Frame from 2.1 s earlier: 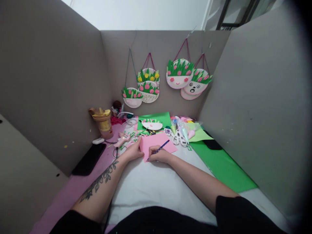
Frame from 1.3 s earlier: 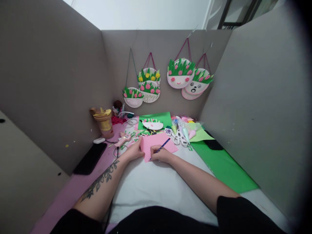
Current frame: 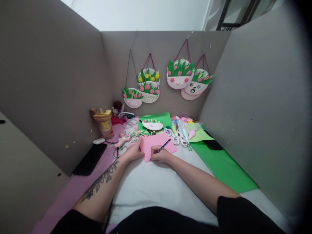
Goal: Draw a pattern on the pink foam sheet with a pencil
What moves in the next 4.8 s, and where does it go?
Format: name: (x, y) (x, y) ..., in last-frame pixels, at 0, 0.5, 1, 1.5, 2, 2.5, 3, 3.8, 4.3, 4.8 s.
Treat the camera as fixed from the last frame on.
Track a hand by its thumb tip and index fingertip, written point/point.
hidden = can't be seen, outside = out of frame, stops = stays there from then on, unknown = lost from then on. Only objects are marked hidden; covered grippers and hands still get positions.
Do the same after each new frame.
blue pencil: (161, 148) (166, 145) (173, 137) (175, 129) (160, 153) (160, 155) (157, 158) (154, 163) stops
white eraser with printed sleeve: (168, 132) (168, 132) (169, 132) (173, 127) (156, 148) (157, 148) (154, 152) (148, 154) stops
left hand: (143, 154)/(141, 137) (143, 154)/(142, 136) (138, 145)/(143, 138) (140, 148)/(145, 141) (146, 155)/(148, 146) (145, 154)/(148, 149) (144, 155)/(148, 151) (143, 156)/(147, 156) (144, 156)/(146, 156) (144, 156)/(145, 157)
right hand: (151, 158)/(153, 157) (154, 145)/(155, 146) (169, 131)/(170, 131) (173, 126)/(174, 124) (157, 149)/(154, 147) (157, 151)/(157, 147) (154, 155)/(152, 151) (150, 157)/(146, 157) stops

